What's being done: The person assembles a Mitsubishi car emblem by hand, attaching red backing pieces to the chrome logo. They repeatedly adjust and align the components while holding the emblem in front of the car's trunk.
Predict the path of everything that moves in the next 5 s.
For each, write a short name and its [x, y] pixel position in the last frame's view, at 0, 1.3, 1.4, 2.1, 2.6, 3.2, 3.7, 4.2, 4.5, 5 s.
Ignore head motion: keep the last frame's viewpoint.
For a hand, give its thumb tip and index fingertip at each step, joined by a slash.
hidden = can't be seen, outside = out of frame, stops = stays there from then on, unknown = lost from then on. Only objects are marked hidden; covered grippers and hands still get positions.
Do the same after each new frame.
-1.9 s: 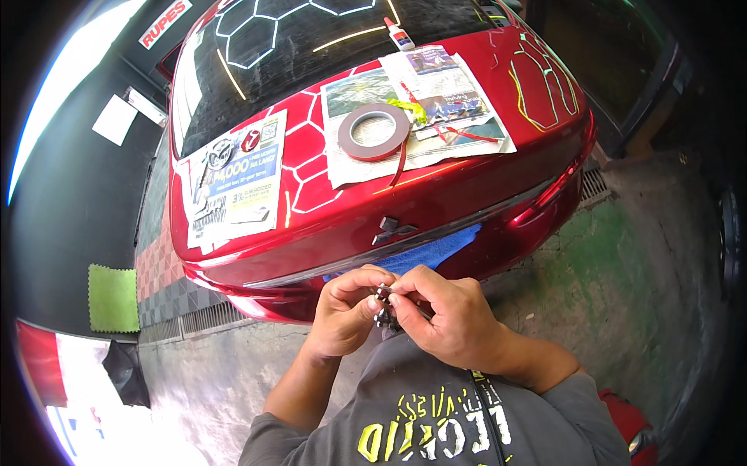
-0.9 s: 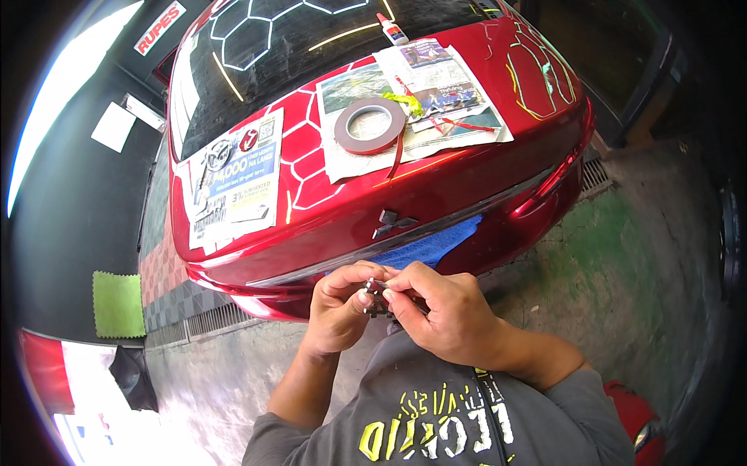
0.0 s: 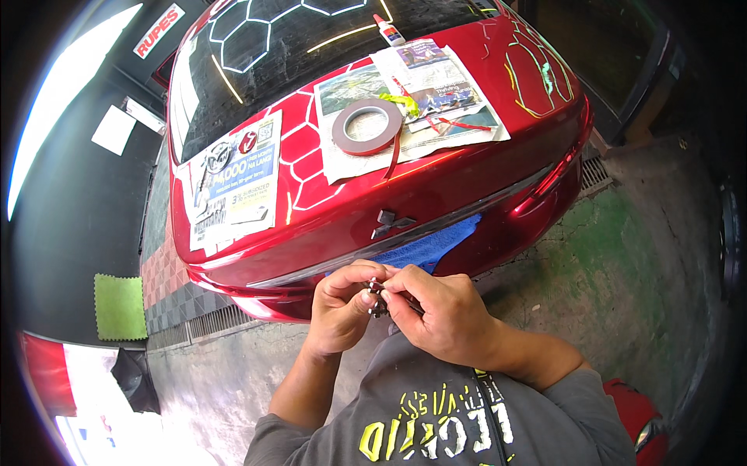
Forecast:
chrome lettering emblem with red tape backing: [377, 299] [379, 303] [378, 303] [380, 310] [381, 310] [380, 311] [379, 309] [381, 314] stops
left hand: [372, 298]/[379, 275] [374, 305]/[381, 280] [374, 304]/[381, 280] [371, 301]/[377, 280] [362, 301]/[371, 275] [362, 304]/[370, 282] [366, 307]/[371, 284] [371, 312]/[377, 292] stops
right hand: [389, 297]/[395, 288] [391, 302]/[397, 293] [391, 301]/[397, 293] [386, 297]/[394, 292] [393, 304]/[393, 291] [389, 303]/[394, 293] [388, 304]/[395, 296] [392, 308]/[398, 305] [391, 311]/[397, 309] [398, 311]/[403, 304]

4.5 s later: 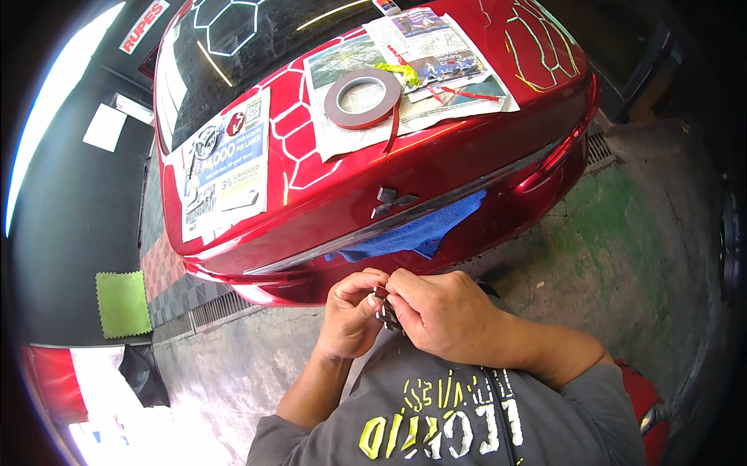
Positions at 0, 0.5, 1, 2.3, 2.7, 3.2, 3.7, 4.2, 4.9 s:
chrome lettering emblem with red tape backing: [385, 308] [388, 306] [385, 306] [391, 313] [392, 319] [397, 316] [379, 301] [386, 296] [391, 280]
left hand: [375, 304]/[380, 281] [376, 301]/[383, 278] [369, 302]/[380, 278] [393, 313]/[389, 274] [403, 323]/[389, 266] [397, 311]/[388, 263] [366, 278]/[375, 259] [379, 280]/[383, 255] [402, 287]/[395, 264]
right hand: [396, 299]/[402, 297] [403, 300]/[409, 292] [397, 304]/[404, 293] [423, 291]/[415, 266] [423, 310]/[415, 309] [414, 301]/[416, 296] [415, 271]/[420, 269] [432, 257]/[423, 240] [440, 268]/[425, 258]

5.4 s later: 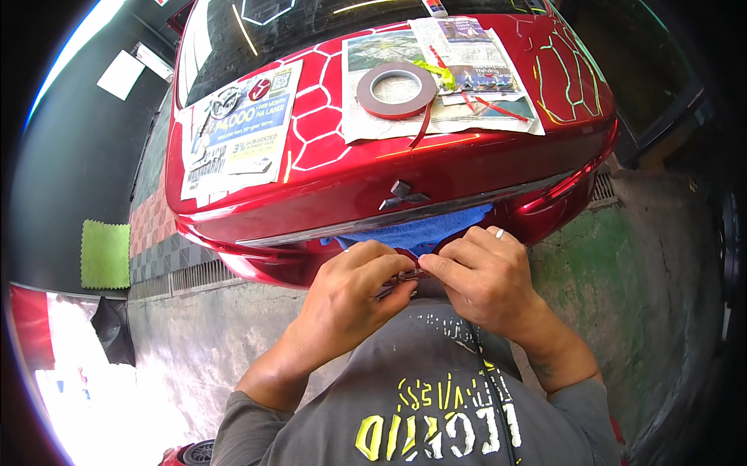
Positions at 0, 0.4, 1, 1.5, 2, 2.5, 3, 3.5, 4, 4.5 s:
chrome lettering emblem with red tape backing: [397, 281] [391, 288] [393, 322] [407, 329] [395, 319] [397, 311] [400, 319] [396, 300] [400, 295] [413, 300]
small metal cutter blade: hidden hidden hidden hidden [548, 231] [512, 295] [467, 307] [470, 299] [474, 291] [477, 283]
left hand: [407, 285]/[407, 265] [407, 286]/[405, 269] [384, 270]/[408, 264] [400, 283]/[418, 277] [386, 277]/[408, 271] [383, 288]/[404, 276] [397, 291]/[418, 272] [408, 284]/[409, 274] [416, 296]/[414, 284] [430, 312]/[420, 287]
right hand: [444, 272]/[434, 259] [438, 282]/[431, 273] [416, 279]/[409, 259] [418, 287]/[427, 282] [520, 211]/[513, 226] [473, 286]/[481, 276] [430, 299]/[431, 287] [434, 266]/[426, 263] [430, 273]/[425, 271] [432, 284]/[430, 280]

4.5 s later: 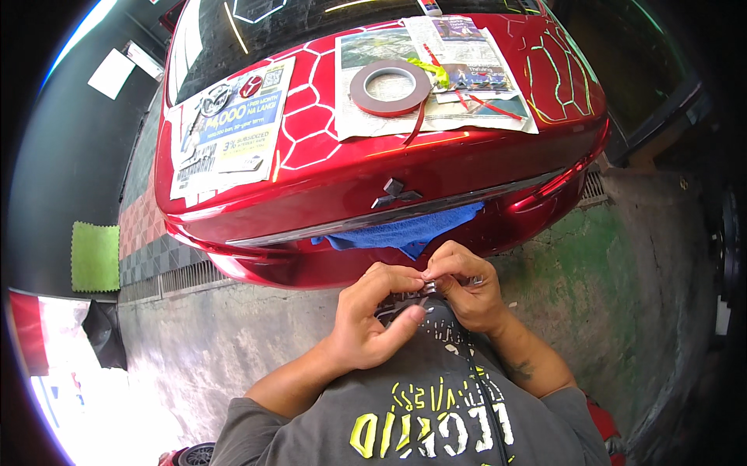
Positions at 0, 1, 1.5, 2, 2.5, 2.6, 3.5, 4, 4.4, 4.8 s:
chrome lettering emblem with red tape backing: [409, 298] [395, 292] [397, 289] [397, 291] [397, 297] [396, 297] [400, 307] [402, 306] [406, 309] [406, 313]
left hand: [426, 311]/[416, 286] [413, 291]/[406, 271] [413, 289]/[405, 269] [417, 294]/[410, 274] [416, 299]/[411, 279] [417, 300]/[412, 280] [420, 307]/[414, 287] [422, 309]/[415, 286] [424, 309]/[420, 286] [424, 313]/[421, 289]
right hand: [427, 282]/[425, 278] [444, 278]/[439, 272] [436, 279]/[432, 268] [427, 280]/[428, 273] [426, 285]/[427, 277] unknown

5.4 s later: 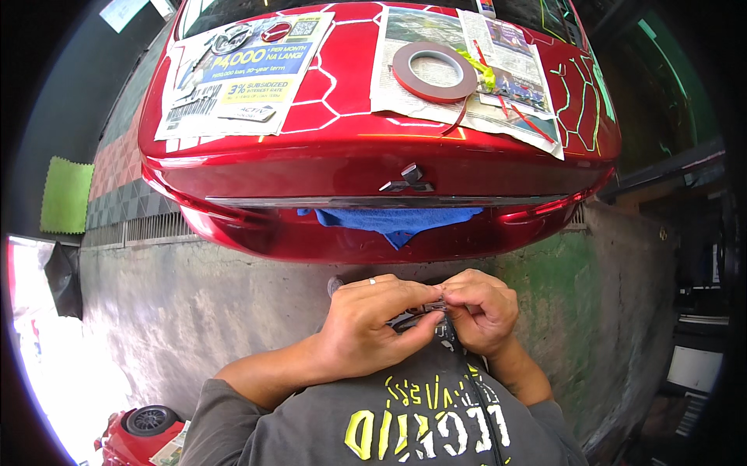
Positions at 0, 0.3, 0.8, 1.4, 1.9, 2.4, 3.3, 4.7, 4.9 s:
chrome lettering emblem with red tape backing: [416, 313] [412, 316] [408, 287] [380, 292] [384, 285] [392, 286] [390, 287] [398, 301] [409, 302]
small metal cutter blade: hidden hidden hidden [438, 270] [444, 287] [443, 278] [409, 273] hidden hidden
left hand: [434, 316]/[439, 289] [430, 319]/[432, 295] [403, 285]/[410, 264] [380, 249]/[415, 250] [368, 245]/[415, 237] [377, 259]/[416, 237] [389, 288]/[405, 247] [408, 279]/[415, 262] [419, 287]/[417, 258]
right hand: [435, 302]/[446, 296] [432, 310]/[441, 302] [447, 281]/[453, 272] [443, 276]/[447, 259] [431, 277]/[434, 263] [432, 276]/[436, 259] [417, 285]/[409, 282] [450, 271]/[448, 263] [444, 279]/[442, 276]

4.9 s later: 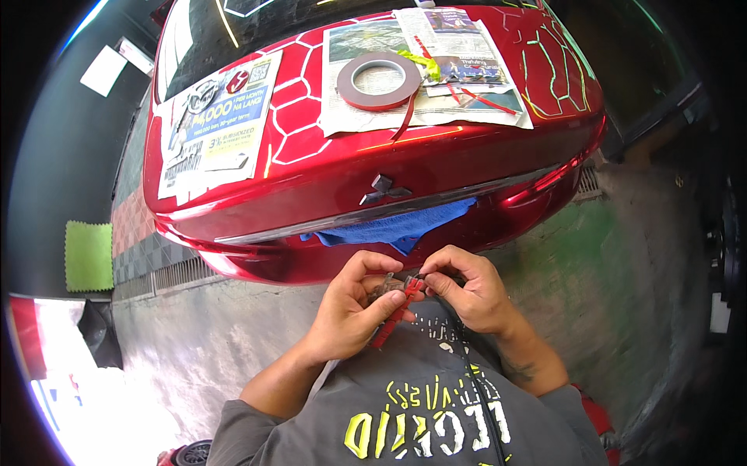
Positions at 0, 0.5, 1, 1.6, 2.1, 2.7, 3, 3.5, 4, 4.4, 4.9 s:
chrome lettering emblem with red tape backing: [394, 305] [397, 305] [397, 307] [394, 292] [387, 302] [397, 297] [386, 305] [382, 295] [400, 265] [402, 277] [403, 280]
small metal cutter blade: hidden hidden hidden [492, 238] [482, 244] [470, 251] [498, 264] [539, 286] [461, 288] stops
left hand: [399, 290]/[395, 262] [407, 298]/[404, 271] [406, 304]/[408, 271] [395, 303]/[405, 259] [400, 303]/[393, 250] [398, 302]/[398, 243] [397, 300]/[385, 237] [385, 274]/[386, 255] [368, 241]/[370, 240] [369, 258]/[372, 258] [391, 265]/[394, 263]
right hand: [427, 278]/[425, 275] [427, 284]/[424, 281] [427, 289]/[422, 288] [446, 289]/[432, 288] [415, 284]/[415, 267] [418, 278]/[418, 270] [487, 212]/[487, 218] [509, 272]/[522, 248] [432, 282]/[430, 295] [442, 277]/[438, 290] [440, 282]/[437, 293]

